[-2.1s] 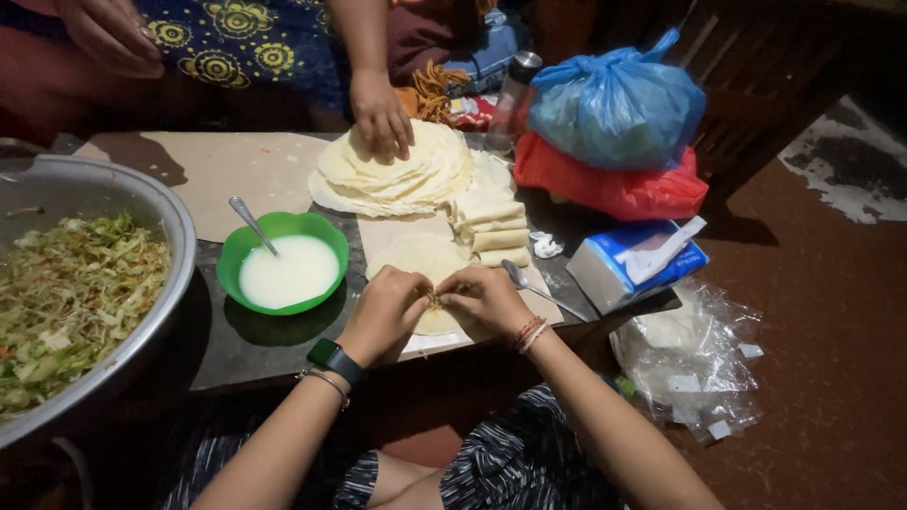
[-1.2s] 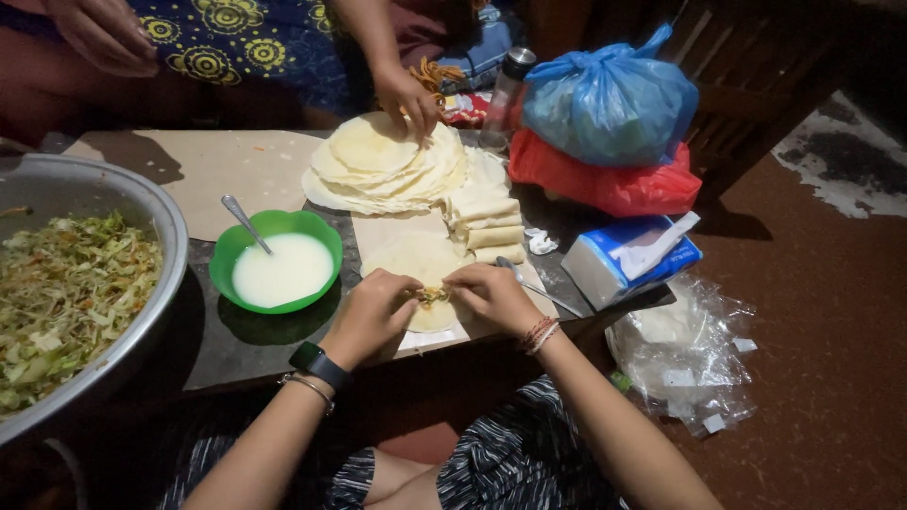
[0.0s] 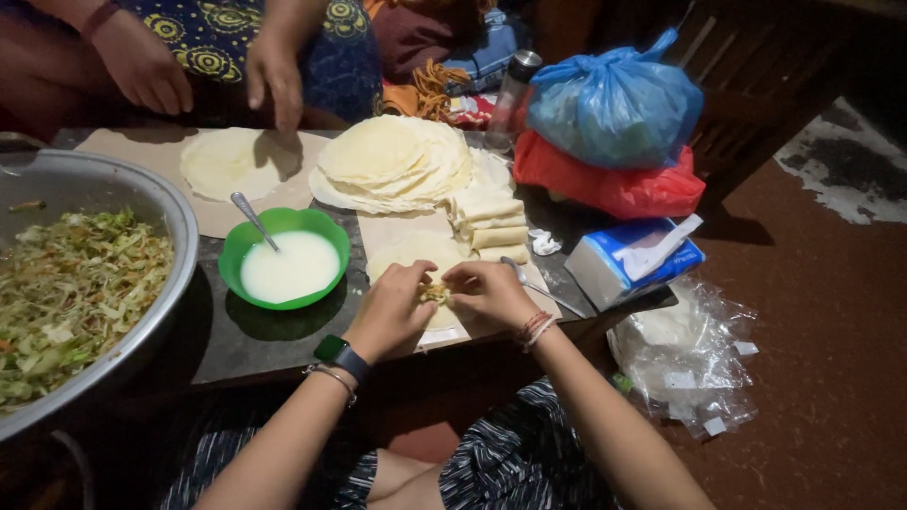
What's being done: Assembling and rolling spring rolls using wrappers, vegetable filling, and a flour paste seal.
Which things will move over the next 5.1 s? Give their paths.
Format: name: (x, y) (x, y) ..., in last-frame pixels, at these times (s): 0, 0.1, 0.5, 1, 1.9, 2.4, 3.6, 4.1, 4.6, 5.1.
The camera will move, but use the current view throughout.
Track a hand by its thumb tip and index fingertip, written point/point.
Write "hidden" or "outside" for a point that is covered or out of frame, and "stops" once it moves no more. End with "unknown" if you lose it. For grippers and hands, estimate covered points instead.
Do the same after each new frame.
left hand: (434, 303)/(434, 271) (434, 299)/(434, 276) (426, 308)/(428, 295) (411, 287)/(415, 271) (409, 319)/(402, 309) (413, 326)/(404, 299) (402, 272)/(396, 271) (404, 270)/(402, 261) (446, 312)/(445, 282) (446, 313)/(443, 283)
right hand: (453, 299)/(448, 280) (445, 299)/(443, 285) (447, 298)/(443, 289) (457, 283)/(454, 275) (464, 323)/(467, 305) (456, 315)/(454, 301) (454, 277)/(464, 280) (450, 278)/(462, 277) (459, 271)/(466, 265) (490, 278)/(490, 253)

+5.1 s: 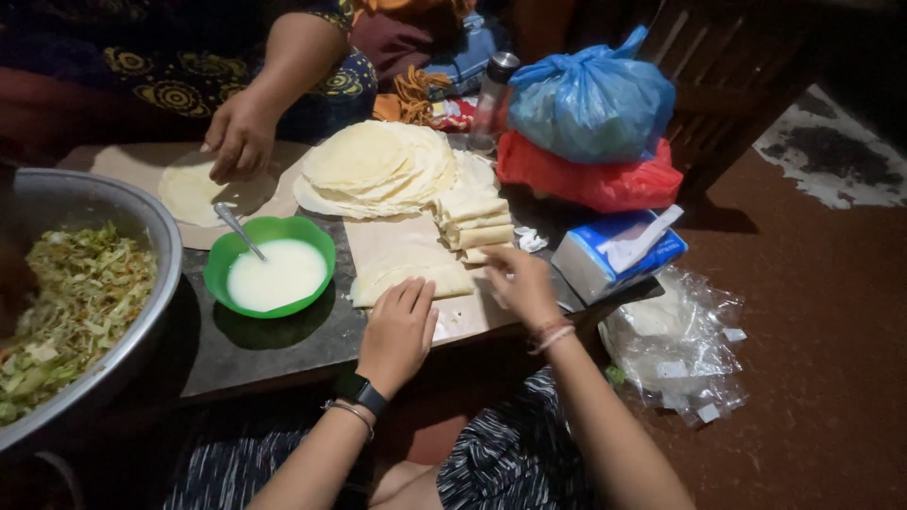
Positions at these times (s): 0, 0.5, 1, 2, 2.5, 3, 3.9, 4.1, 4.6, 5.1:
spring roll wrapper with vegetable filling: (412, 278) (410, 278) (411, 276) (423, 274) (427, 269) (427, 269) (392, 276) (401, 278) stops
metal spoon: (561, 305) (527, 284) (528, 279) (279, 264) (276, 251) (268, 251) (357, 236) (408, 242) (416, 266) (453, 265)
left hand: (435, 313)/(430, 283) (433, 310)/(431, 283) (434, 310)/(429, 283) (438, 314)/(429, 282) (435, 311)/(430, 280) (438, 310)/(428, 279) (434, 334)/(419, 287) (428, 316)/(419, 284) stops
right hand: (477, 276)/(476, 251) (563, 301)/(573, 300) (566, 284)/(559, 284) (316, 264)/(308, 258) (321, 247)/(312, 241) (318, 248)/(310, 242) (417, 228)/(402, 228) (459, 230)/(445, 233) (461, 248)/(448, 254) (494, 251)/(481, 257)

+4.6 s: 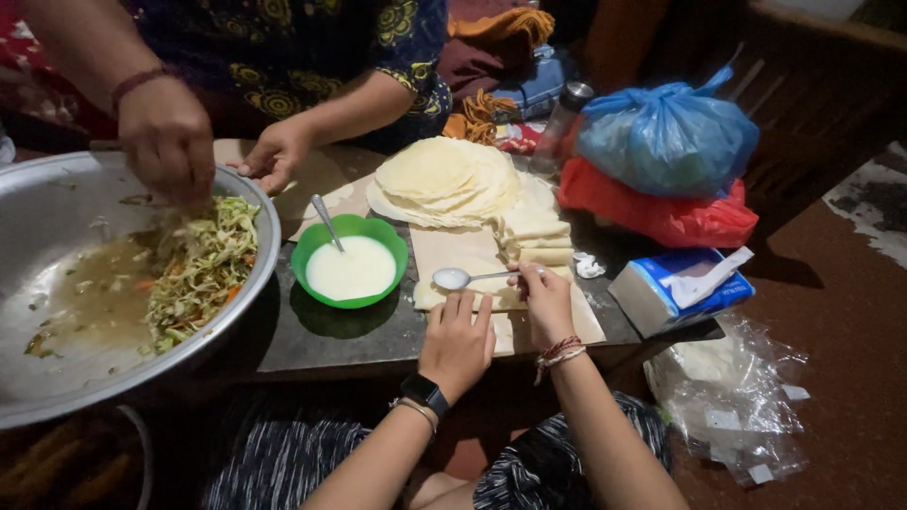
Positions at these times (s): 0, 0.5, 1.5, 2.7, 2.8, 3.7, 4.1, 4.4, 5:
spring roll wrapper with vegetable filling: (471, 289) (471, 290) (468, 286) (490, 283) (491, 284) (472, 289) stops
metal spoon: (480, 276) (516, 279) (555, 301) (382, 267) (381, 270) (470, 268) stops
left hand: (490, 328)/(486, 295) (491, 330)/(489, 300) (488, 335)/(497, 304) (503, 336)/(502, 304) (504, 335)/(503, 303) (501, 333)/(498, 308) stops
right hand: (524, 264)/(510, 269) (556, 270)/(542, 275) (599, 302)/(586, 302) (417, 255)/(407, 255) (418, 256)/(409, 257) (516, 246)/(501, 253) (504, 252)/(491, 260) (508, 251)/(494, 258) (504, 258)/(491, 265)

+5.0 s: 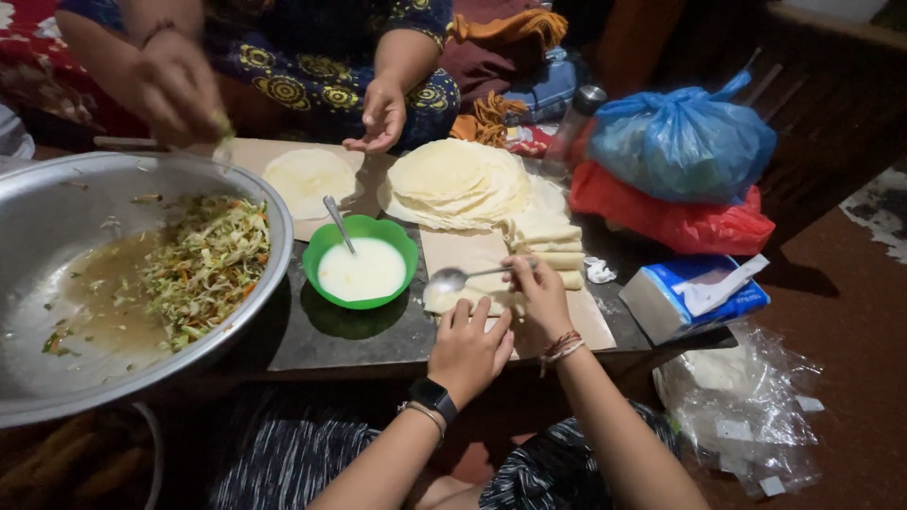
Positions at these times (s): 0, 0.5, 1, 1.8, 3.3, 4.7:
spring roll wrapper with vegetable filling: (480, 290) (481, 289) (504, 293) (478, 292) (478, 293) (487, 291)
metal spoon: (476, 273) (410, 257) (405, 262) (504, 265) (540, 289) (424, 272)
left hand: (508, 335)/(507, 313) (498, 343)/(494, 309) (505, 343)/(516, 310) (506, 336)/(507, 307) (508, 337)/(509, 309) (477, 334)/(478, 309)
right hand: (513, 261)/(500, 268) (460, 246)/(444, 249) (443, 248)/(431, 251) (546, 266)/(533, 265) (573, 299)/(565, 298) (471, 277)/(455, 276)

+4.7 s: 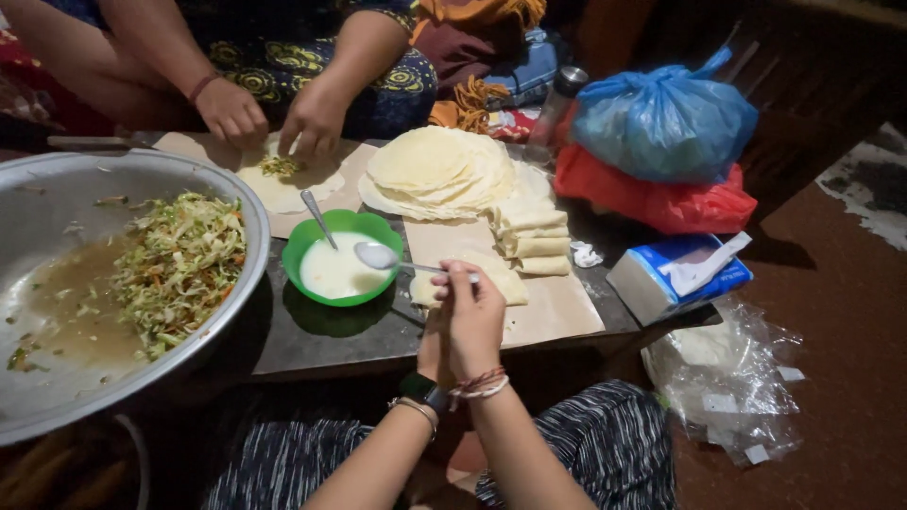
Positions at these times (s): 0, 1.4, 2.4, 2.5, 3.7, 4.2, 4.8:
metal spoon: (408, 264) (548, 303) (518, 281) (514, 283) (564, 302) (581, 307) (581, 307)
left hand: (465, 324)/(465, 299) (497, 327)/(501, 302) (495, 328)/(500, 302) (495, 327)/(500, 300) (481, 323)/(462, 270) (443, 327)/(430, 287) (440, 312)/(405, 288)
right hand: (455, 267)/(439, 266) (592, 312)/(579, 311) (561, 288)/(547, 287) (550, 290)/(537, 289) (577, 303)/(580, 292) (463, 323)/(456, 301) (458, 327)/(448, 307)

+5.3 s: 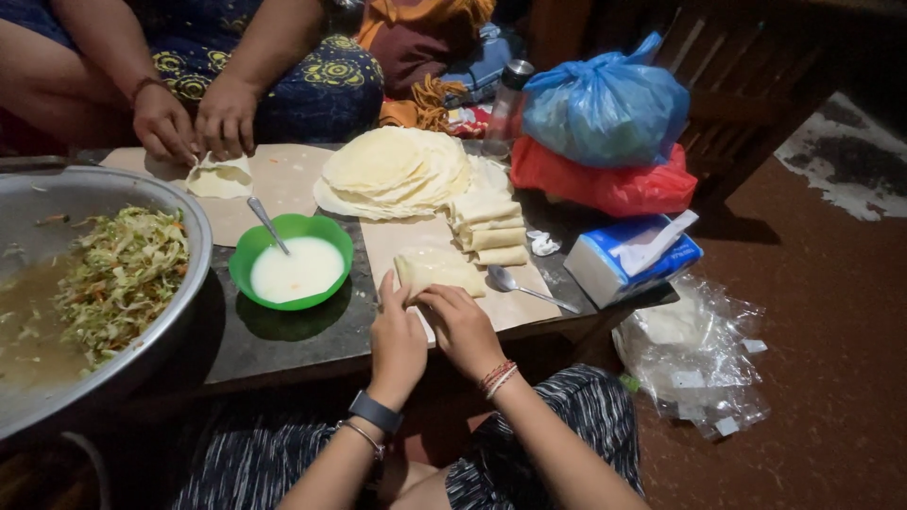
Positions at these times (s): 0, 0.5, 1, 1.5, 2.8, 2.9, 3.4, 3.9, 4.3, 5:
left hand: (407, 311)/(387, 269) (414, 325)/(420, 286) (440, 321)/(440, 287) (462, 324)/(458, 293) (426, 301)/(426, 292) (423, 302)/(425, 295) (429, 304)/(428, 271) (424, 300)/(425, 290) (424, 293)/(424, 287) (416, 299)/(420, 285)
right hand: (431, 315)/(419, 297) (442, 308)/(437, 285) (489, 293)/(489, 294) (472, 293)/(484, 287) (443, 304)/(438, 289) (441, 303)/(440, 287) (445, 289)/(445, 280) (449, 294)/(449, 279) stops

